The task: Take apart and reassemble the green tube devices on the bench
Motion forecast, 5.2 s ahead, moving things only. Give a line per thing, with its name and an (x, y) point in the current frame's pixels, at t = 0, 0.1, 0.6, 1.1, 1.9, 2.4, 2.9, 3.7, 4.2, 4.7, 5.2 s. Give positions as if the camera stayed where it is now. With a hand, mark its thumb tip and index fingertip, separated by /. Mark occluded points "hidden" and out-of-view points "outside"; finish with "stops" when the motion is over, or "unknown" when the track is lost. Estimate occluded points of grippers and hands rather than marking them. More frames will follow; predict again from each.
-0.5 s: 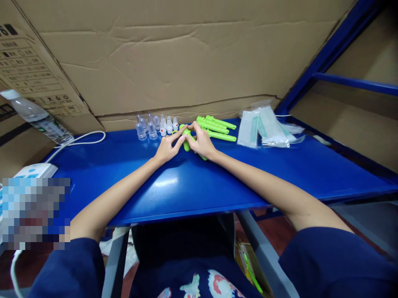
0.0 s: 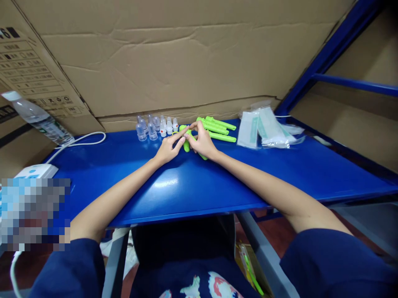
left hand: (185, 139)/(189, 129) (185, 138)/(186, 126) (184, 139)/(183, 133) (186, 141)/(185, 134) (185, 141)/(185, 136) (185, 143)/(188, 133) (186, 143)/(188, 134) (185, 142)/(185, 135) (185, 142)/(185, 136) (183, 142)/(185, 133) (186, 147)/(190, 146)

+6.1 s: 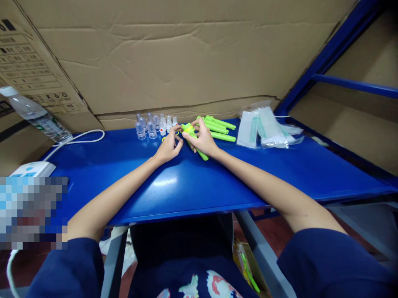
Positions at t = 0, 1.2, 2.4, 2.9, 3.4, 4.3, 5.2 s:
left hand: (184, 141)/(184, 126) (183, 143)/(187, 123) (184, 144)/(186, 122) (182, 144)/(192, 129) (183, 142)/(187, 123) (184, 145)/(186, 127) (184, 145)/(185, 130)
right hand: (180, 134)/(189, 125) (185, 126)/(188, 127) (191, 121)/(189, 128) (191, 121)/(189, 129) (183, 130)/(186, 121) (184, 134)/(189, 124) (184, 135)/(191, 126)

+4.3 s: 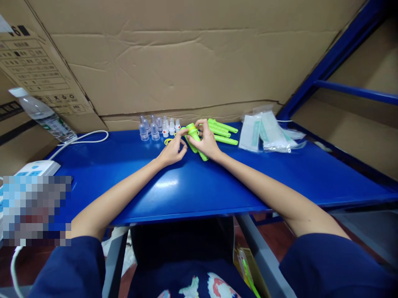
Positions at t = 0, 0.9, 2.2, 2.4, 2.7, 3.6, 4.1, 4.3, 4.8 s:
left hand: (186, 147)/(189, 129) (186, 148)/(188, 133) (186, 148)/(188, 133) (186, 148)/(190, 132) (185, 147)/(192, 132) (187, 150)/(189, 134) (186, 144)/(186, 137) (187, 138)/(184, 138) (186, 136)/(182, 136)

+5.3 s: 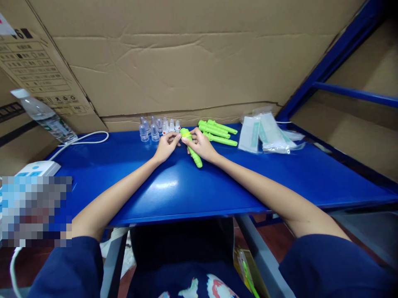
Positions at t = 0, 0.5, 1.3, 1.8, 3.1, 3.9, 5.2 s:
right hand: (181, 141)/(190, 137) (179, 143)/(186, 133) (179, 144)/(187, 137) (178, 146)/(182, 134) (181, 145)/(188, 134) stops

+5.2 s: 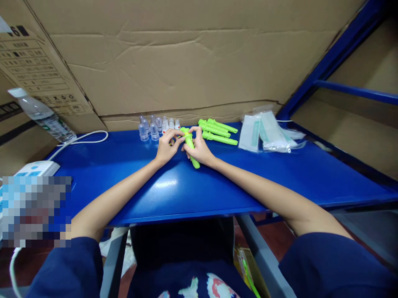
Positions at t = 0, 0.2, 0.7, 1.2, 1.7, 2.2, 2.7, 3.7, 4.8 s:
green tube device: (192, 148) (192, 148) (191, 147) (191, 148) (191, 146) (188, 146) (191, 144) (210, 133) (200, 143)
left hand: (186, 137)/(184, 136) (186, 137)/(184, 136) (184, 136)/(181, 135) (186, 138)/(185, 135) (183, 135)/(181, 133) (181, 133)/(179, 133) (182, 135)/(182, 133) (180, 138)/(182, 128) (189, 145)/(189, 138)
right hand: (183, 146)/(188, 134) (182, 146)/(189, 134) (180, 144)/(191, 134) (181, 144)/(190, 135) (181, 138)/(189, 132) (182, 136)/(185, 134) (187, 132)/(184, 135) (201, 131)/(203, 126) (195, 158)/(195, 140)

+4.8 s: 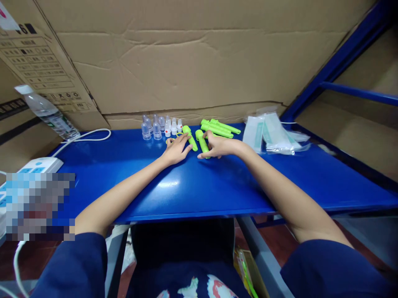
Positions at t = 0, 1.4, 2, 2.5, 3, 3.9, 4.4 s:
green tube device: (203, 143) (195, 134) (198, 130) stops
green tube device: (191, 139) (188, 133) stops
green tube device: (224, 139) (224, 139) (221, 139) (221, 137) (217, 138) (195, 144) (197, 145)
yellow rubber band: (169, 141) hidden hidden (187, 145) (185, 143) (181, 139) hidden
right hand: (197, 158)/(198, 140) (195, 146)/(192, 138) (208, 134)/(207, 129) (213, 137)/(215, 133) (210, 140)/(212, 137) (191, 147)/(191, 141) (192, 147)/(193, 142)

